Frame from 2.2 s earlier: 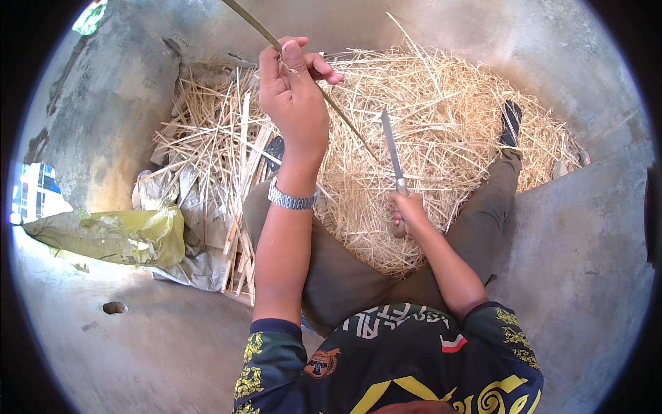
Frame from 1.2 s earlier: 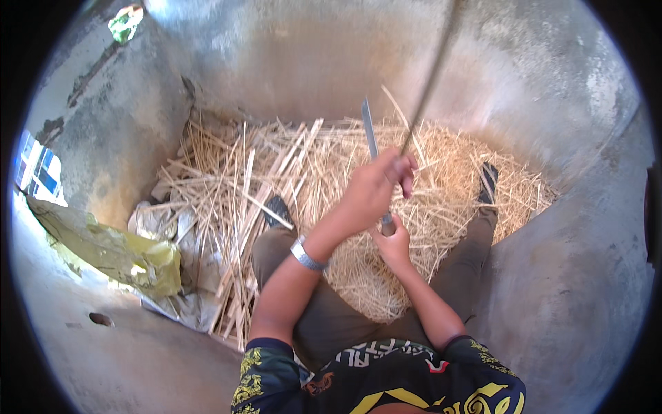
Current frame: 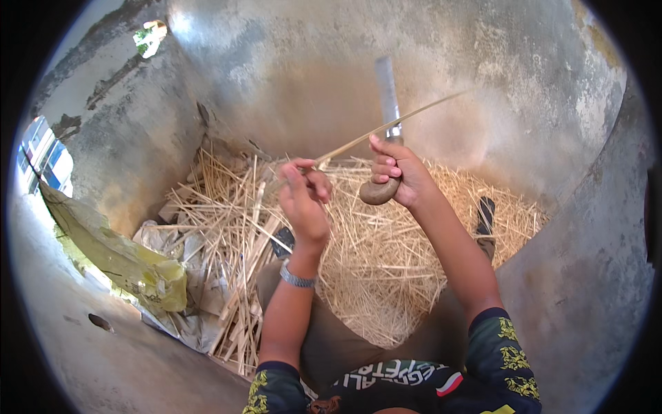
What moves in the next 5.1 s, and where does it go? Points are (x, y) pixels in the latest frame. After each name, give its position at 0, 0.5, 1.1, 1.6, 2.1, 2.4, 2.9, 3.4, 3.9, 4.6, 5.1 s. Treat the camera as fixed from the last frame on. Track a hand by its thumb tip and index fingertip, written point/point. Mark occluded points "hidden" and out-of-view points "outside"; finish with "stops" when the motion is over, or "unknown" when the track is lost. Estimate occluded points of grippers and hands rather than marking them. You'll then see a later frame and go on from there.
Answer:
long machete with wooden handle: (393, 124) (419, 279) (367, 237) (362, 222) (352, 250) (378, 220) (354, 255) (363, 241) (381, 263) (393, 228) (384, 239)
thin green bamboo strip: (336, 152) (268, 162) (313, 144) (287, 145) (301, 161) (285, 150) (308, 162) (295, 160) (316, 168) (327, 162) (382, 139)
left hand: (286, 169)/(306, 162) (284, 167)/(299, 179) (323, 159)/(321, 157) (317, 169)/(307, 154) (313, 170)/(306, 157) (307, 167)/(298, 156) (318, 169)/(308, 171) (308, 169)/(298, 168) (329, 170)/(316, 171) (338, 168)/(325, 171) (377, 161)/(374, 162)
right hand: (374, 141)/(380, 149) (417, 302)/(424, 304) (370, 274)/(385, 287) (364, 288)/(374, 302) (370, 304)/(379, 313) (378, 297)/(386, 307) (376, 304)/(385, 314) (381, 287)/(387, 296) (383, 296)/(391, 305) (391, 289)/(396, 296) (382, 268)/(389, 276)

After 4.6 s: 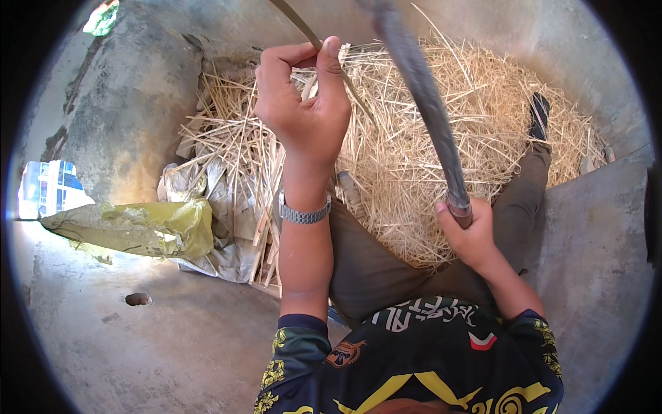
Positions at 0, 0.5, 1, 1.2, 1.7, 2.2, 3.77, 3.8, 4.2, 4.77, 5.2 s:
long machete with wooden handle: (435, 122) (424, 135) (471, 128) (503, 98) (486, 130) (432, 114) (391, 105) (383, 118) (398, 98) (382, 109) (362, 119)
thin green bamboo strip: (313, 39) outside (507, 125) (498, 119) (497, 136) hidden (261, 39) (263, 38) (256, 42) (282, 41) (281, 37)
left hand: (334, 44)/(314, 53) (398, 26)/(393, 28) (521, 133)/(517, 138) (517, 132)/(513, 138) (534, 155)/(523, 160) (360, 21)/(351, 17) (284, 39)/(282, 39) (289, 38)/(287, 37) (285, 41)/(283, 39) (301, 39)/(299, 35) (297, 36)/(294, 36)
right hand: (436, 207)/(442, 216) (424, 174)/(432, 184) (459, 198)/(463, 190) (456, 202)/(460, 196) (452, 202)/(456, 200) (423, 173)/(432, 181) (396, 180)/(404, 190) (395, 184)/(403, 193) (402, 170)/(413, 181) (402, 177)/(411, 187) (380, 180)/(391, 190)

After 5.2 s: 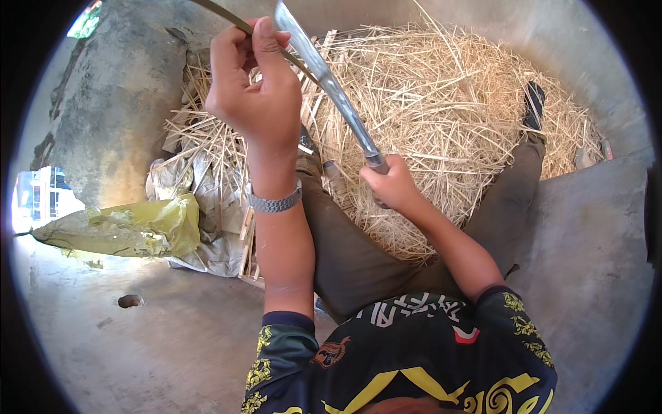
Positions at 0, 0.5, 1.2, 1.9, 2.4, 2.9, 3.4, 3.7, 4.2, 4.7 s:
long machete with wooden handle: (344, 109) (325, 106) (351, 137) (362, 138) (378, 148) (362, 131) (341, 112) (355, 133) (376, 147) (370, 139)
thin green bamboo strip: (246, 29) (223, 39) (266, 53) (229, 40) (224, 34) (251, 18) (252, 19) (246, 44) (244, 22) (226, 32)
left hand: (263, 26)/(261, 26) (241, 31)/(240, 40) (256, 25)/(256, 35) (247, 28)/(246, 43) (245, 24)/(239, 36) (267, 12)/(271, 12) (265, 14)/(269, 11) (241, 23)/(241, 19) (269, 12)/(265, 8) (246, 21)/(244, 18)
right hand: (364, 173)/(376, 183) (349, 167)/(355, 175) (361, 174)/(367, 182) (370, 174)/(372, 181) (383, 178)/(386, 185) (375, 171)/(380, 178) (357, 170)/(370, 180) (363, 174)/(370, 184) (381, 174)/(385, 178) (376, 172)/(378, 177)

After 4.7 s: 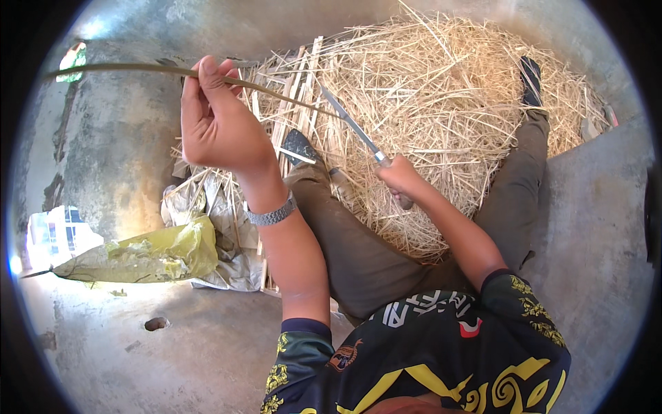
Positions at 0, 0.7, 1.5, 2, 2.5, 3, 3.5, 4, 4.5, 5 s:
long machete with wooden handle: (368, 143) (383, 146) (340, 128) (369, 137) (373, 125) (382, 133) (386, 154) (378, 157) (384, 127) (360, 115)
thin green bamboo strip: (197, 75) (201, 68) (193, 78) (191, 79) (214, 79) (207, 75) (219, 66) (237, 63) (230, 59) (224, 72)
left hand: (212, 61)/(211, 57) (215, 59)/(214, 49) (206, 65)/(206, 60) (203, 68)/(202, 64) (196, 64)/(197, 63) (189, 61)/(190, 61) (178, 66)/(206, 59) (197, 48)/(220, 48) (197, 51)/(221, 51) (188, 62)/(212, 60)
right hand: (378, 175)/(382, 179) (393, 174)/(399, 177) (365, 174)/(375, 181) (381, 171)/(386, 175) (384, 164)/(390, 169) (390, 169)/(393, 174) (393, 181)/(398, 188) (389, 181)/(394, 187) (390, 171)/(395, 179) (378, 160)/(385, 168)

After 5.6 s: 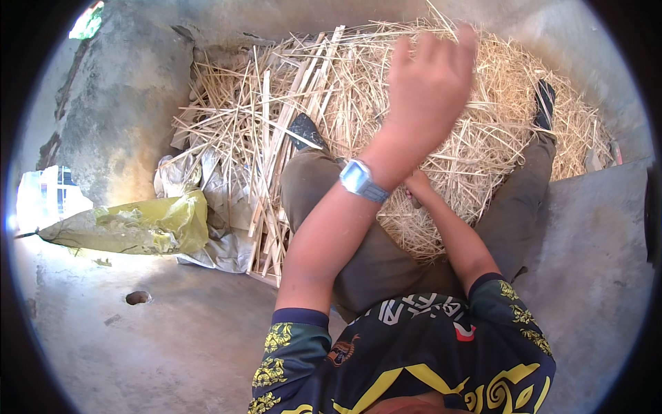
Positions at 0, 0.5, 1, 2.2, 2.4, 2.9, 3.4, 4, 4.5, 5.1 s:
long machete with wooden handle: (416, 200) (395, 152) (393, 154) (393, 148) (393, 148) (389, 118) (388, 104) (379, 93) (384, 92) (351, 113)
thin green bamboo strip: (478, 43) (507, 105) (503, 102) (495, 99) (438, 74) (286, 51) (275, 51) (276, 47) (273, 54) (273, 58)
left hand: (451, 64)/(454, 38) (494, 112)/(507, 87) (494, 112)/(507, 87) (483, 115)/(499, 90) (356, 22)/(354, 18) (274, 27)/(284, 34) (265, 32)/(272, 40) (269, 29)/(274, 38) (261, 35)/(266, 41) (258, 36)/(265, 45)
right hand: (397, 175)/(399, 179) (403, 169)/(399, 162) (402, 173)/(402, 171) (402, 172)/(403, 177) (396, 173)/(401, 176) (389, 165)/(393, 170) (381, 156)/(389, 162) (381, 154)/(389, 167) (389, 149)/(397, 159) (377, 164)/(387, 172)

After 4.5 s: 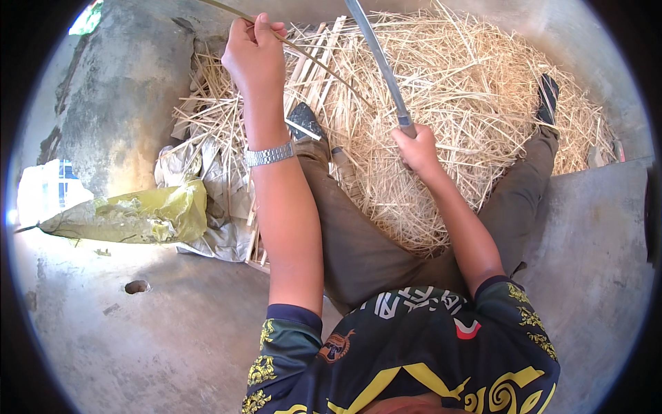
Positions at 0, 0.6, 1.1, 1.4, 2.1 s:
long machete with wooden handle: (389, 79) (356, 99) (396, 145) (385, 128) (410, 114)
thin green bamboo strip: (276, 36) (276, 41) (282, 34) (290, 35) (504, 105)
left hand: (264, 17)/(270, 23) (261, 19)/(269, 28) (272, 17)/(279, 25) (279, 15)/(284, 21) (493, 113)/(491, 93)
right hand: (392, 136)/(400, 146) (380, 151)/(389, 159) (400, 168)/(404, 175) (396, 162)/(400, 168) (410, 152)/(413, 159)

